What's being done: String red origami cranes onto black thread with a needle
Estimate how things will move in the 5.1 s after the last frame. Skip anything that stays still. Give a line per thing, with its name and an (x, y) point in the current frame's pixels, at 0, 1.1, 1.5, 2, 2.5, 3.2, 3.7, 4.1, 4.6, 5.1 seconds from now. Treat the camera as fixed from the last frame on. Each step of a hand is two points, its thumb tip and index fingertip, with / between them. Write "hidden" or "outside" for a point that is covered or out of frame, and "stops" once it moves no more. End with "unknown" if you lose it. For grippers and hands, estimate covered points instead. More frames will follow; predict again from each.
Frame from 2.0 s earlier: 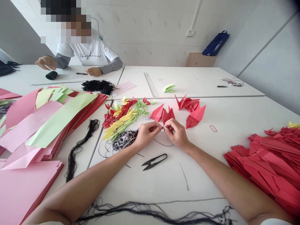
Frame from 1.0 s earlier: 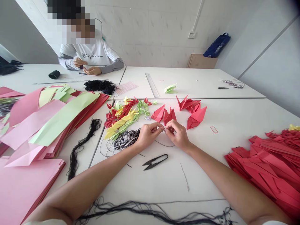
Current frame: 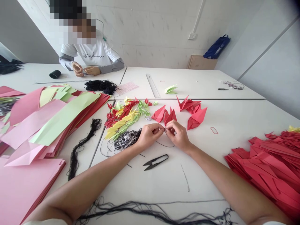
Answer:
single black thread strand: (166, 146) (166, 146) (167, 146) (167, 146) (167, 146) (167, 146) (167, 147) (172, 146) (201, 129) (237, 131)
thin metal needle: (165, 128) (165, 128) (165, 128) (165, 128) (165, 128) (167, 129) (168, 123) (173, 130) (242, 100) outside
left hand: (162, 130)/(164, 133) (162, 130)/(164, 133) (162, 130)/(165, 132) (161, 130)/(164, 132) (161, 131)/(164, 133) (161, 131)/(164, 132) (160, 126)/(163, 127) (166, 138)/(169, 138) (169, 142)/(170, 143) (170, 137)/(175, 138)
right hand: (167, 129)/(167, 131) (168, 129)/(167, 131) (168, 129)/(167, 131) (168, 129)/(167, 132) (167, 130)/(167, 132) (169, 128)/(169, 130) (171, 125)/(168, 126) (174, 131)/(175, 134) (246, 92)/(245, 101) outside

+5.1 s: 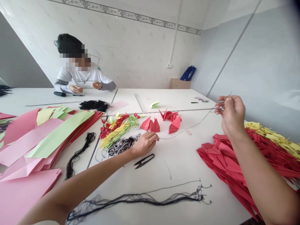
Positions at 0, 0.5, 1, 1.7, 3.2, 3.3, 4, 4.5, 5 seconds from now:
red origami crane: (175, 125) (176, 124) (158, 128) (146, 125) (149, 127) (149, 127) (147, 128) (149, 130) (147, 131)
single black thread strand: (192, 127) (208, 132) (176, 148) (187, 144) stops
thin metal needle: (225, 99) (231, 94) (174, 120) (154, 130) hidden hidden (156, 128) hidden hidden
left hand: (154, 139)/(159, 140) (171, 128)/(175, 129) (157, 128)/(157, 131) (145, 126)/(144, 127) (148, 132)/(149, 130) (149, 132)/(149, 129) (150, 129)/(150, 130) (150, 133)/(149, 133) (150, 132)/(150, 133)
right hand: (228, 95)/(229, 99) (231, 93)/(228, 94) (174, 120)/(172, 121) (156, 131)/(153, 132) (157, 129)/(156, 127) (156, 130)/(157, 126) (156, 131)/(158, 127) (156, 134)/(154, 129) (155, 137)/(153, 129)

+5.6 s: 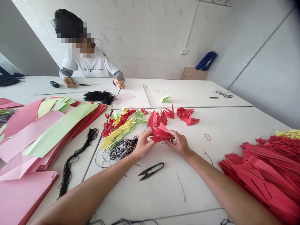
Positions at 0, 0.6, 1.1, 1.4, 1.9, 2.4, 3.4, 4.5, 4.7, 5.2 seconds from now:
right hand: (164, 140)/(165, 132) (164, 141)/(166, 133) (164, 136)/(166, 139) (164, 136)/(165, 138) (165, 138)/(165, 139) (167, 137)/(166, 137) (162, 136)/(161, 138) (166, 136)/(165, 136) stops

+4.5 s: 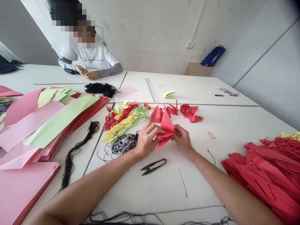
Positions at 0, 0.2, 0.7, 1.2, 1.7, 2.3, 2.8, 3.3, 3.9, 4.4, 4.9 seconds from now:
red origami crane: (166, 131) (167, 131) (167, 132) (159, 127) stops

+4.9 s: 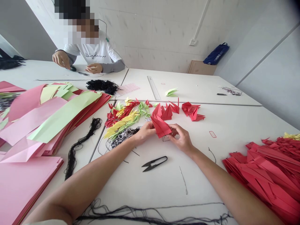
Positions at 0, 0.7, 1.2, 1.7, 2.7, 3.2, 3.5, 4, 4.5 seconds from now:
red origami crane: (161, 126) (165, 126) (165, 127) (166, 131) (163, 131) (161, 126) (162, 127) (162, 129) (163, 132)
black thread snips: (155, 164) (155, 164) (155, 164) (155, 164) (155, 164) (155, 164) (149, 163) (178, 129) (172, 129)
single black thread strand: (213, 154) (213, 154) (213, 154) (213, 154) (214, 155) (207, 153) (194, 153) (208, 155) (213, 156)
left hand: (165, 130)/(166, 130) (166, 131)/(163, 134) (164, 131)/(165, 131) (165, 133)/(165, 134) (164, 129)/(162, 130) (161, 125)/(162, 124) (162, 125)/(162, 124) (162, 126)/(163, 126) (162, 127)/(160, 131)
right hand: (167, 134)/(167, 128) (170, 134)/(169, 128) (178, 132)/(174, 126) (170, 136)/(170, 135) (171, 131)/(165, 125) (167, 151)/(165, 143) (149, 169)/(152, 160) (175, 132)/(174, 127) (170, 129)/(170, 128)

